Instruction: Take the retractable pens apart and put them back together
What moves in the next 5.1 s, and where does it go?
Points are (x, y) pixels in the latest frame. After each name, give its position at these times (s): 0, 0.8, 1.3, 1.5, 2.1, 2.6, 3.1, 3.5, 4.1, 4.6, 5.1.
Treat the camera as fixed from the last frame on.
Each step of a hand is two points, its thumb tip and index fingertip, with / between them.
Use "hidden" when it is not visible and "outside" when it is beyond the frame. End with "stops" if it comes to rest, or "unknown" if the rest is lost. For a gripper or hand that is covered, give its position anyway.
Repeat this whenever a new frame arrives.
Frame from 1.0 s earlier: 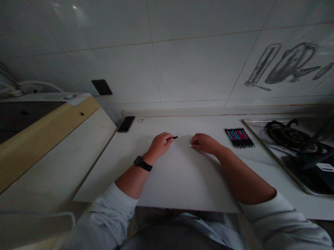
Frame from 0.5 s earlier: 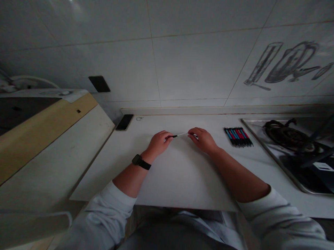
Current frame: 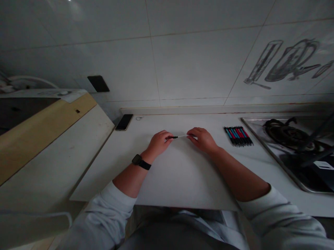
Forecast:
white pen barrel: (193, 137) (186, 142) (187, 140) (187, 140) (187, 139) (187, 139) (187, 139) (187, 139) (186, 139) (186, 139) (187, 132)
right hand: (188, 137)/(187, 136) (183, 142)/(182, 142) (183, 141)/(182, 140) (183, 141)/(183, 140) (183, 140)/(183, 139) (183, 140)/(183, 139) (183, 140)/(183, 139) (183, 140)/(183, 140) (182, 140)/(182, 140) (182, 141)/(182, 139) (189, 131)/(189, 131)

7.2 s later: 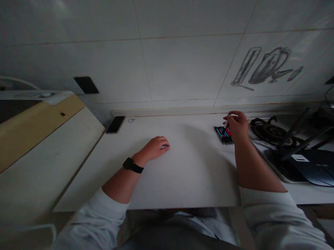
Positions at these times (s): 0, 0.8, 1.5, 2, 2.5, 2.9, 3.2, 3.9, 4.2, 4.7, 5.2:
white pen barrel: (228, 119) (214, 128) (215, 128) (216, 128) (215, 132) stops
black pen grip with refill: (226, 128) (224, 135) (222, 141) (222, 141) (220, 140) stops
right hand: (226, 116)/(230, 113) (213, 128)/(212, 126) stops

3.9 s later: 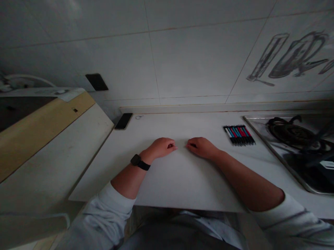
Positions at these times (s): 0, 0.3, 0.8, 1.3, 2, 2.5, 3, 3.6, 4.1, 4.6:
bunch of colored retractable pens: (240, 135) (240, 135) (240, 135) (240, 135) (240, 135) (240, 135) (236, 134) (226, 137) (221, 140) (191, 141)
left hand: (177, 148)/(172, 150) (177, 148)/(172, 150) (177, 148)/(173, 150) (177, 149)/(172, 150) (177, 146)/(174, 148) (176, 144)/(175, 146) (177, 145)/(175, 147) (177, 146)/(176, 148) (177, 146)/(176, 148) (182, 146)/(181, 134)
right hand: (187, 146)/(191, 150) (187, 146)/(191, 150) (187, 146)/(191, 150) (187, 146)/(191, 150) (190, 143)/(188, 142) (240, 120)/(246, 115) (227, 132)/(240, 128) (221, 142)/(229, 137) (215, 142)/(215, 138) (185, 142)/(185, 141)

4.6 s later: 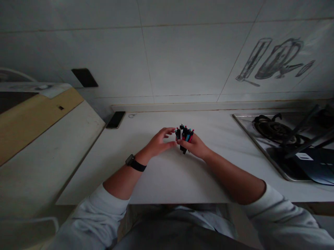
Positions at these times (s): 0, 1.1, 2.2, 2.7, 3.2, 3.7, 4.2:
bunch of colored retractable pens: (184, 138) (169, 139) (171, 144) (170, 141) (170, 138) (172, 143) (172, 146)
left hand: (176, 143)/(175, 132) (176, 140)/(176, 137) (179, 148)/(184, 141) (177, 139)/(180, 133) (171, 133)/(172, 137) (173, 139)/(170, 141) (169, 137)/(167, 136)
right hand: (179, 140)/(179, 139) (169, 150)/(167, 147) (172, 149)/(170, 145) (171, 150)/(167, 146) (175, 143)/(174, 143) (183, 143)/(183, 141) (182, 146)/(184, 142)

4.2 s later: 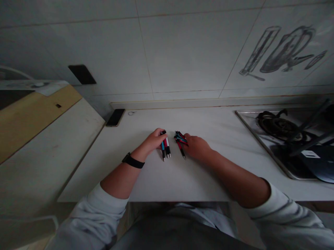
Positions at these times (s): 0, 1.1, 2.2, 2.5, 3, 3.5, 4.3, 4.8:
bunch of colored retractable pens: (173, 144) (176, 145) (180, 144) (181, 144) (181, 145) (182, 145) stops
left hand: (169, 135)/(167, 134) (171, 135)/(172, 130) (179, 146)/(180, 133) (180, 147)/(180, 134) (181, 147)/(182, 135) (181, 149)/(181, 136) (181, 146)/(181, 134) (186, 145)/(186, 136)
right hand: (183, 144)/(185, 140) (182, 140)/(185, 133) (184, 139)/(185, 143) (189, 139)/(190, 140) (192, 135)/(193, 136) (193, 135)/(195, 137) (189, 138)/(191, 141) (188, 140)/(190, 146)

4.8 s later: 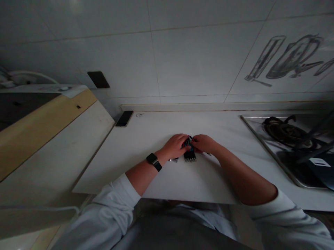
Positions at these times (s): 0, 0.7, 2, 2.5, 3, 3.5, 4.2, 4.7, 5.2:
bunch of colored retractable pens: (187, 149) (184, 155) (181, 155) stops
pink retractable pen: (199, 145) (197, 149) (179, 132) stops
left hand: (190, 148)/(191, 138) (188, 150)/(185, 142) (171, 134)/(172, 131) stops
right hand: (192, 143)/(194, 148) (188, 146)/(191, 153) (188, 134)/(186, 134) (189, 133)/(187, 136) (189, 134)/(186, 133) (188, 134)/(188, 133) (188, 135)/(187, 134) (187, 136)/(186, 135) (186, 137)/(184, 136)

